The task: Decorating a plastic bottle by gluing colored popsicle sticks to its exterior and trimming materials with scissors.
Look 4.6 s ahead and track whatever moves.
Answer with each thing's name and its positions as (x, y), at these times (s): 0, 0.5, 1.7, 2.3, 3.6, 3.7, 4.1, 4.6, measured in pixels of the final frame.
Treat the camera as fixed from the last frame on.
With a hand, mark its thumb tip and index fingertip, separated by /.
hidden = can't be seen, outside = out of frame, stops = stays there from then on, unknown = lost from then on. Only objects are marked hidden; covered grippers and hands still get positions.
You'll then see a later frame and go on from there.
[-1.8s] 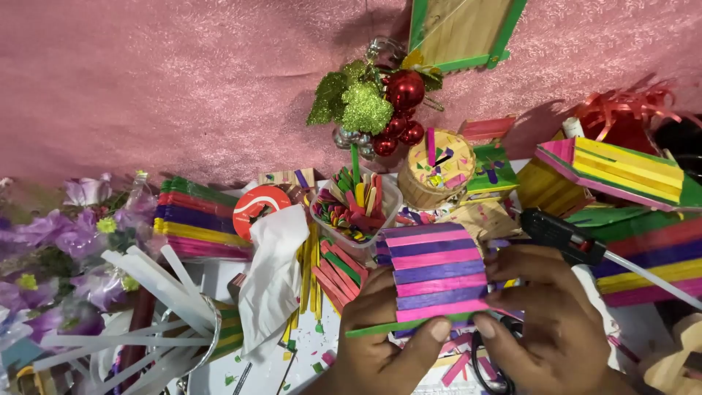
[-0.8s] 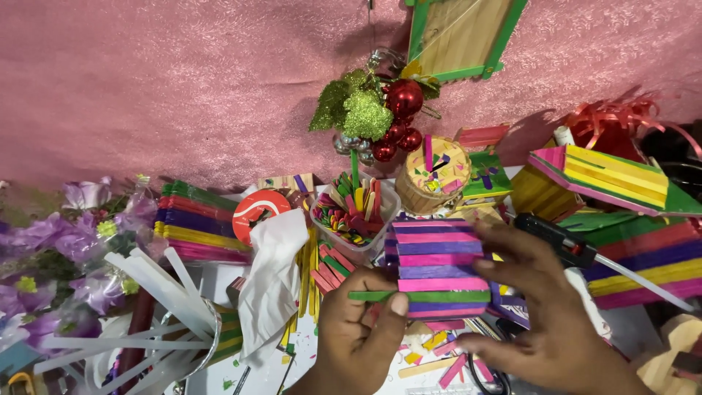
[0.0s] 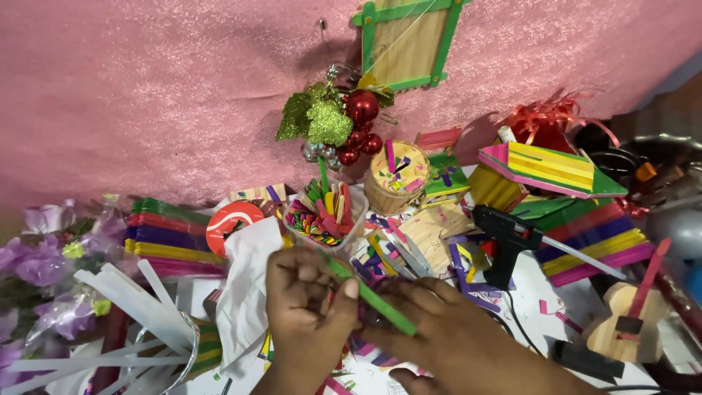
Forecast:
green popsicle stick: (371, 296) (403, 280) (415, 247) (413, 247) (420, 253) stops
black hot glue gun: (507, 235) (505, 231) (490, 258) (483, 265) (500, 274) (493, 278) (502, 277) (510, 271)
left hand: (351, 282)/(318, 271) (369, 279)/(370, 269) (409, 291)/(397, 284) stops
right hand: (391, 374)/(359, 332) (490, 263)/(514, 278) (478, 282)/(463, 270) (466, 288)/(454, 269) (477, 291)/(461, 270) (475, 299)/(459, 282) (480, 295)/(468, 279) (486, 288)/(478, 270)

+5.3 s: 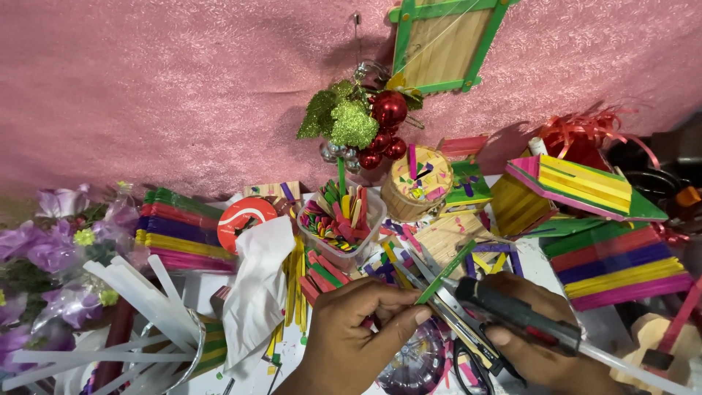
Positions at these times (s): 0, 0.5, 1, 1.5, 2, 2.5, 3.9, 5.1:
black hot glue gun: (518, 315) (508, 321) (509, 321) (514, 319) (512, 327) (513, 323) (528, 333) (555, 306)
right hand: (493, 329)/(473, 296) (485, 340)/(470, 312) (484, 341)/(474, 316) (489, 333)/(470, 299) (488, 349)/(473, 322) (489, 340)/(472, 314) (499, 351)/(477, 323) (525, 322)/(506, 291)

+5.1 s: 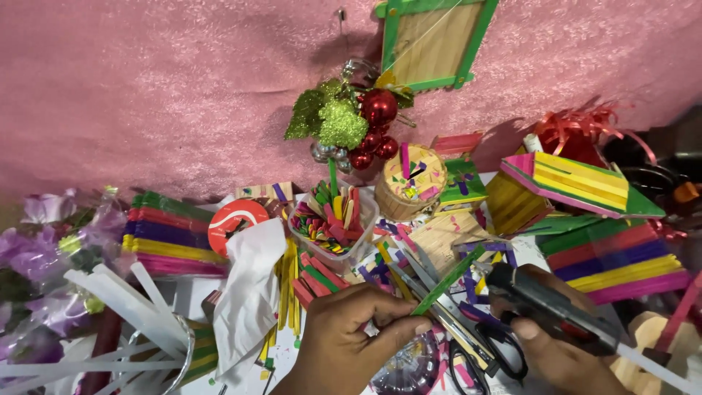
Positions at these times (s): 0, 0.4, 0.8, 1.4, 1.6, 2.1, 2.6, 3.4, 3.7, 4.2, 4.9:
plastic bottle cup covered in pink and purple sticks: (409, 368) (409, 368) (409, 368) (409, 368) (409, 368) (409, 368) (409, 368) (412, 342) (405, 323) (416, 319) (427, 331)
green popsicle stick: (449, 280) (449, 281) (448, 280) (422, 256) (424, 255) (426, 260) (431, 297) (478, 249) (481, 247) (635, 295) (514, 288)
black hot glue gun: (551, 307) (551, 303) (556, 294) (550, 228) (527, 241) stops
left hand: (428, 322)/(411, 310) (427, 322)/(415, 309) (426, 321)/(417, 310) (403, 305)/(396, 285) (406, 307)/(399, 288) (404, 305)/(403, 292) (422, 326)/(420, 321) outside/(416, 366) (417, 330)/(414, 318) (419, 320)/(441, 307) (445, 386)/(428, 282)
right hand: (520, 323)/(502, 291) (518, 322)/(506, 304) (522, 306)/(511, 290) (548, 254)/(542, 243) (526, 259)/(529, 244) (522, 290)/(535, 281) (475, 329)/(454, 312) (515, 293)/(522, 280) (516, 295)/(517, 281) (549, 299)/(553, 290) (545, 269)/(546, 265)

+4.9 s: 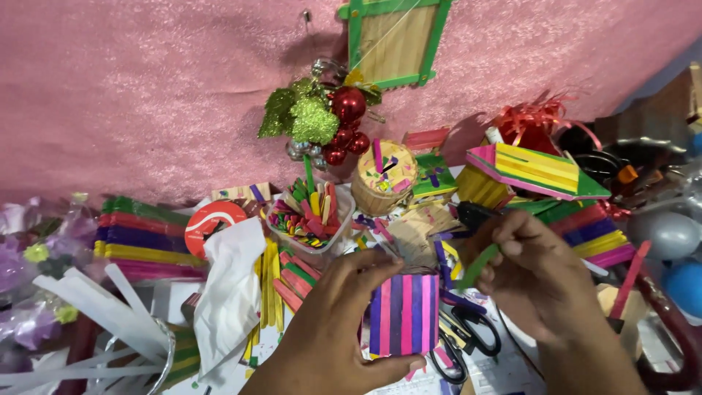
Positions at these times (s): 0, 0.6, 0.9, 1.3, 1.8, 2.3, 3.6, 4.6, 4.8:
plastic bottle cup covered in pink and purple sticks: (401, 314) (392, 318) (377, 356) (399, 302) (409, 308) (364, 279) (358, 282) (402, 274) (406, 274)
green popsicle stick: (478, 267) (407, 245) (417, 241) (421, 210) (418, 165) (415, 289) (411, 307) (436, 303) (436, 303)
left hand: (419, 363)/(400, 266) (417, 346)/(386, 255) outside/(390, 285) (407, 359)/(388, 263) (378, 337)/(382, 239) (285, 312)/(337, 225) (325, 301)/(329, 224) (364, 312)/(356, 230) (362, 312)/(357, 232)
right hand: (504, 246)/(506, 243) (460, 282)/(457, 271) (462, 276)/(460, 266) (435, 338)/(440, 269) (438, 280)/(443, 215) (478, 299)/(474, 291) (478, 323)/(457, 302) (445, 304)/(440, 298) (447, 300)/(442, 297)

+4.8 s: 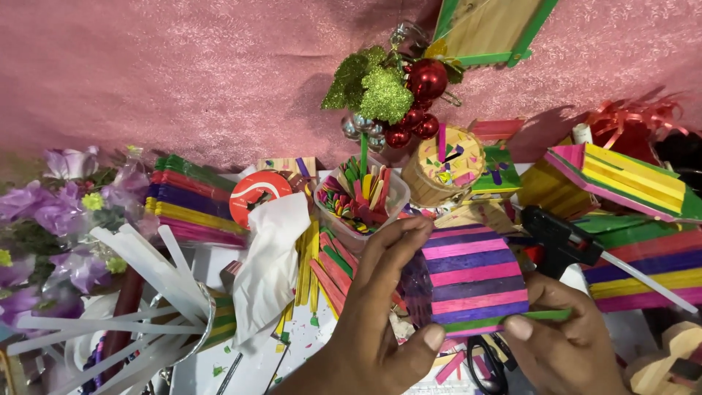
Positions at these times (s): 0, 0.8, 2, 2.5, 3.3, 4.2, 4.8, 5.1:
plastic bottle cup covered in pink and purple sticks: (469, 280) (470, 280) (481, 285) (477, 281) (472, 292) (483, 317) (488, 320) (491, 327)
green popsicle stick: (507, 320) (518, 321) (532, 322) (533, 320) (558, 340) (485, 320) (494, 324) (503, 331)
left hand: (438, 325)/(429, 229) (462, 327)/(434, 234) (461, 331)/(438, 238) (461, 330)/(433, 242) (475, 348)/(443, 246) (491, 363)/(448, 282) (426, 292)/(417, 273) (443, 314)/(457, 282)
right hand: (509, 314)/(501, 308) (505, 320)/(508, 324) (494, 329)/(474, 308) (512, 320)/(505, 318) (504, 345)/(503, 339) (508, 339)/(488, 311) (524, 312)/(519, 311) (527, 315)/(517, 310)

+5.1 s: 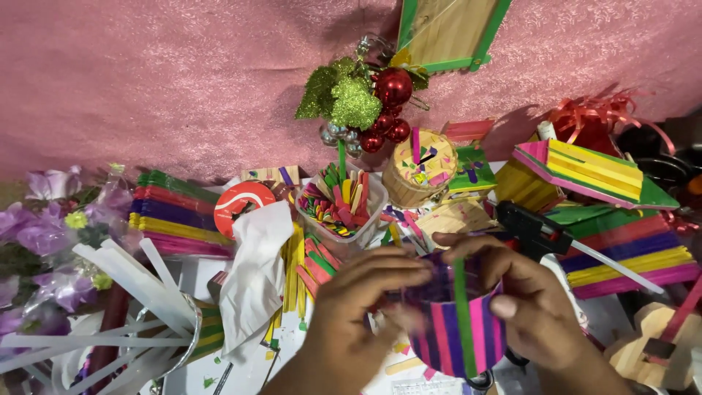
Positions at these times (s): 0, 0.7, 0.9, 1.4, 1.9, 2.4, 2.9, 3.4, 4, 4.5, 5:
plastic bottle cup covered in pink and purple sticks: (454, 314) (416, 291) (410, 276) (408, 257) (403, 265) (384, 259) (384, 259) (384, 259) (384, 259) (384, 259) (401, 254)
green popsicle stick: (463, 316) (431, 311) (428, 315) (434, 300) (439, 287) (431, 284) (431, 284) (431, 284) (431, 284) (418, 283) (405, 282)
left hand: (412, 305)/(427, 275) (450, 327)/(419, 324) (443, 325)/(415, 322) (451, 312)/(427, 315) (483, 359)/(435, 290) (459, 329)/(425, 301) outside outside outside (432, 348)/(400, 292) (428, 321)/(404, 321)
right hand: (495, 303)/(487, 299) (589, 254)/(567, 260) (674, 279)/(567, 282) outside outside outside outside outside outside outside (467, 356)/(466, 299)

